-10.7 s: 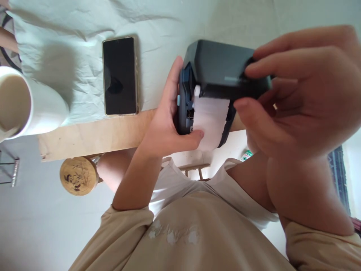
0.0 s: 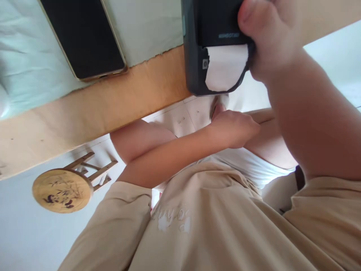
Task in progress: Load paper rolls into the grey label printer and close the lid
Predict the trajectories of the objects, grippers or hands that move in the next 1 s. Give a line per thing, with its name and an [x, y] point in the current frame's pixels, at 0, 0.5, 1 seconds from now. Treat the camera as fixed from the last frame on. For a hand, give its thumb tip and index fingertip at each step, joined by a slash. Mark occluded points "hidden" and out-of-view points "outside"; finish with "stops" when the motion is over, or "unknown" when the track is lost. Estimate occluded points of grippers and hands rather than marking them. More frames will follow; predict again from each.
grey label printer: hidden [236, 16] outside
left hand: [238, 133]/[245, 138] [243, 134]/[232, 133] unknown

